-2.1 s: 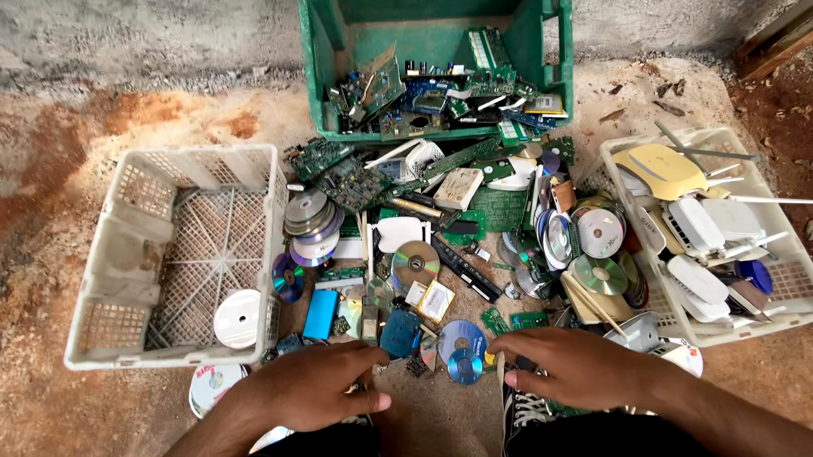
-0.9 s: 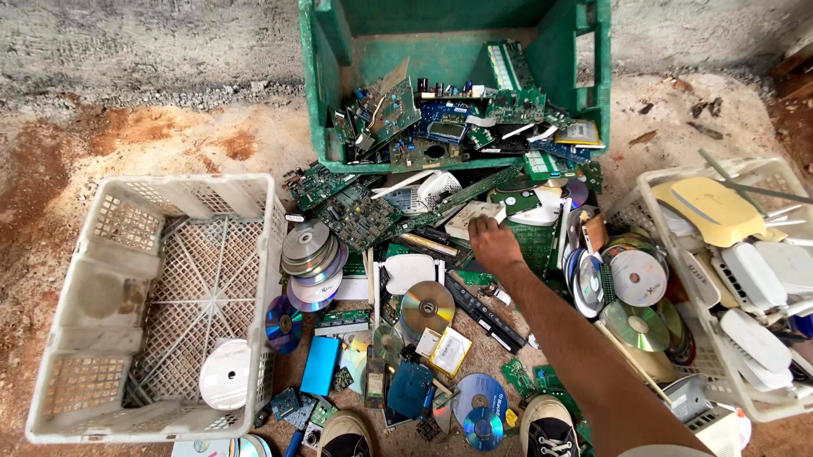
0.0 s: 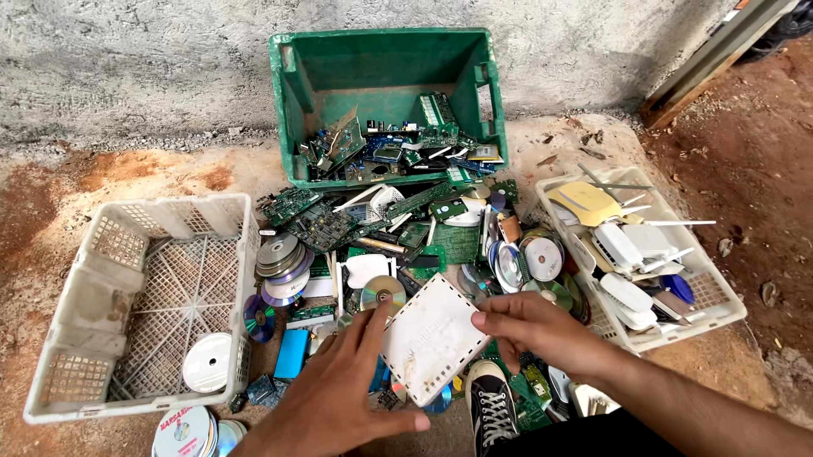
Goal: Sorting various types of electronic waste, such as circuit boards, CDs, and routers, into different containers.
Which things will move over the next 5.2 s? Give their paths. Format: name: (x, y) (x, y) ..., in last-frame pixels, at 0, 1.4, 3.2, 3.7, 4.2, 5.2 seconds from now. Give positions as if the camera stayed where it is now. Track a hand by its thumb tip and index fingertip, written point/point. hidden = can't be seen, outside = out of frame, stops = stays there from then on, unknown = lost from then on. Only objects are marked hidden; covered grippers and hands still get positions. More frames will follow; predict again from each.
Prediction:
white square router casing: (432, 338) (440, 408) (664, 311) (672, 318) (689, 311) (686, 311)
left hand: (434, 421)/(394, 291) (443, 383)/(410, 395) unknown
right hand: (473, 320)/(466, 337) (454, 373)/(439, 370) (713, 322)/(695, 336) (716, 315)/(710, 331) (663, 288)/(658, 286) (427, 392)/(425, 382)

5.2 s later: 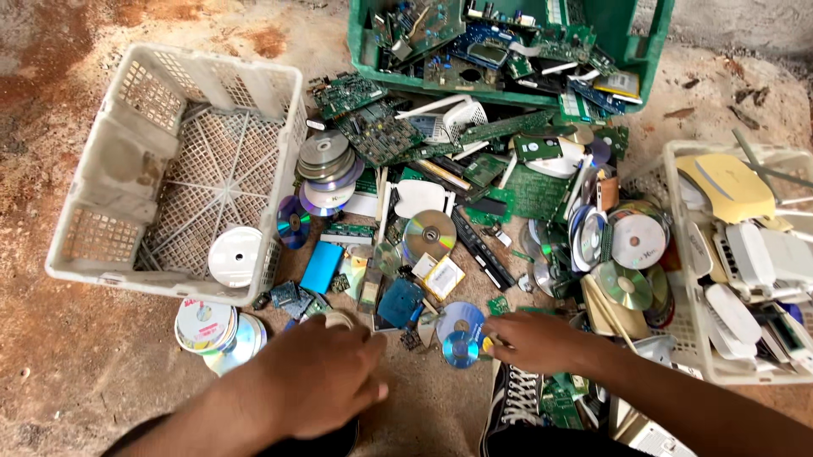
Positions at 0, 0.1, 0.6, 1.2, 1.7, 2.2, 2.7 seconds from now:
disc with colorful cartoon label: (431, 235) (431, 235) (429, 235) (426, 232) (455, 331) (480, 285) (516, 307)
left hand: (387, 391)/(369, 360) (382, 411)/(369, 371) (370, 368)/(348, 382) (368, 389)/(359, 360) (426, 319)/(407, 270) (423, 287)/(433, 280) (446, 309)/(460, 303)
right hand: (489, 350)/(485, 336) (468, 319)/(466, 305) (426, 244)/(449, 213) (438, 235)/(442, 233) (498, 370)/(522, 374) (600, 381)/(579, 321) (626, 349)/(601, 379)

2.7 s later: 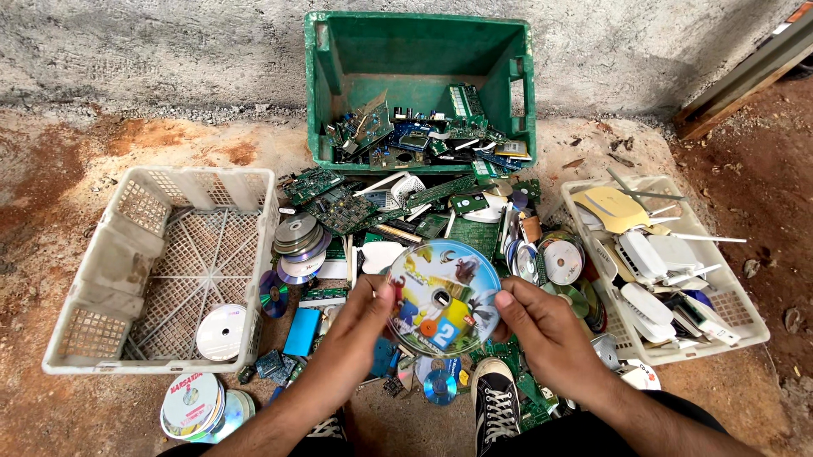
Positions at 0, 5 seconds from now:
disc with colorful cartoon label: (441, 298) (232, 328)
left hand: (384, 291)/(399, 297) (374, 420)/(362, 393)
right hand: (498, 299)/(495, 326) (436, 259)/(437, 261)

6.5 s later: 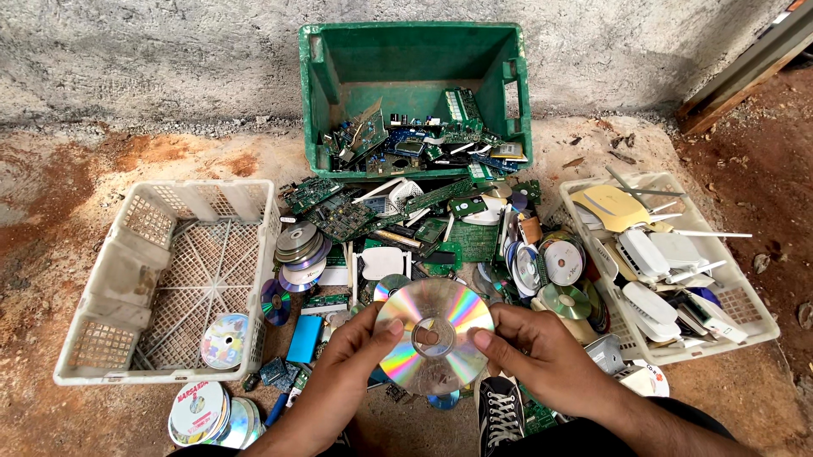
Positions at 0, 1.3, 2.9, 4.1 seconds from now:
shiny silver disc: (432, 336) (423, 317) (226, 335) (233, 337)
left hand: (400, 323)/(422, 303) (356, 289)/(406, 281) (221, 338)/(208, 323) outside/(336, 427)
right hand: (475, 338)/(479, 355) (449, 359)/(443, 370) (546, 329)/(528, 299) (474, 351)/(455, 333)

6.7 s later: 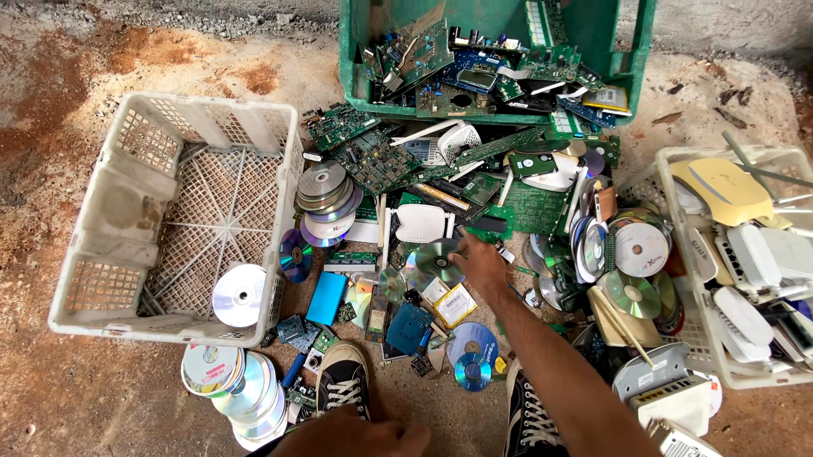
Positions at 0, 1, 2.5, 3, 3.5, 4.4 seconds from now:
disc with white and purple picture label: (440, 261) (586, 427) (208, 291) (237, 292) (243, 293) (245, 308)
left hand: outside/(409, 442) (558, 439)/(573, 356) (196, 277)/(199, 271) (229, 289)/(218, 270) (243, 320)/(219, 273) outside/(380, 417)
right hand: (449, 257)/(458, 250) outside unknown

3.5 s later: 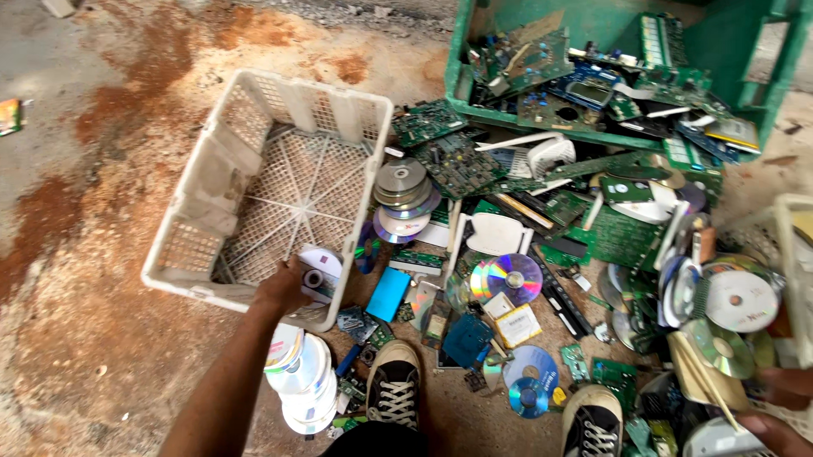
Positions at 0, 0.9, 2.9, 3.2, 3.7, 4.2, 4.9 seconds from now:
disc with white and purple picture label: (315, 277) (330, 295) stops
white Max-Pro disc: (514, 279) (514, 279) (577, 299) (643, 419) outside (713, 417) (690, 453)
left hand: (313, 304)/(296, 254) outside/(522, 447) outside/(488, 433) outside/(602, 402) outside outside/(737, 436) outside/(699, 392)
right hand: (744, 426)/(758, 365) outside/(719, 441) (621, 319)/(613, 325) (681, 442)/outside outside outside outside

